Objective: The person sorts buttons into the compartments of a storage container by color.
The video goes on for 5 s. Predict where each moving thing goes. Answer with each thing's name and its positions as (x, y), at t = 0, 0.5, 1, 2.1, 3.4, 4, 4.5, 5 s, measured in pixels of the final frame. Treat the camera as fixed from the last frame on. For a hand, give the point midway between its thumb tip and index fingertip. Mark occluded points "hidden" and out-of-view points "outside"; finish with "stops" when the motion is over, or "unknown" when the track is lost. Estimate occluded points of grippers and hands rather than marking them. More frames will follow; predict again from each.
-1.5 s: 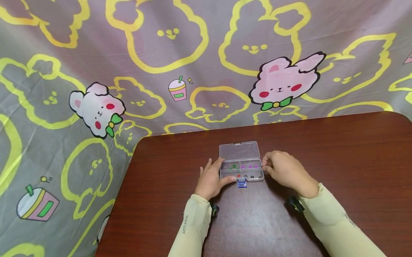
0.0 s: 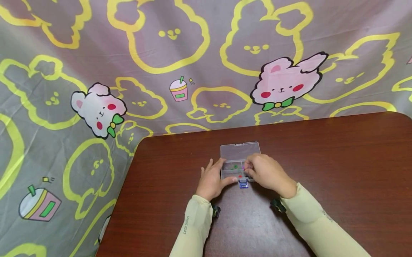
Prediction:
small red button: (245, 171) (240, 172) (238, 173) (234, 174) stops
right hand: (247, 171) (242, 172) (240, 172) (235, 175) (244, 168) (252, 166) (257, 164) (265, 160)

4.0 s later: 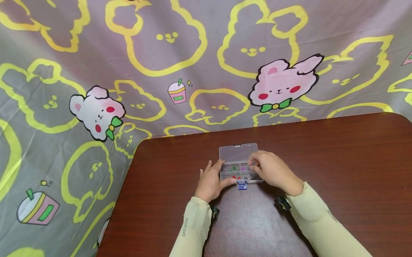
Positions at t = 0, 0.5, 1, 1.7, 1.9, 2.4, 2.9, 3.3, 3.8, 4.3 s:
right hand: (250, 167) (255, 165) (263, 161) (267, 163) stops

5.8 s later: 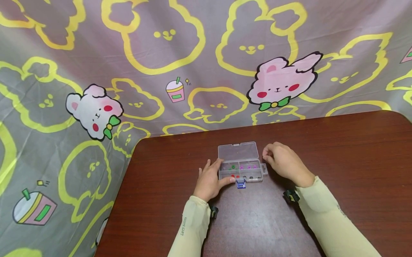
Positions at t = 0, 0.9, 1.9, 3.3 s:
small red button: (263, 158) (254, 161) (238, 167) (227, 171)
right hand: (265, 158) (255, 161) (240, 168) (227, 172)

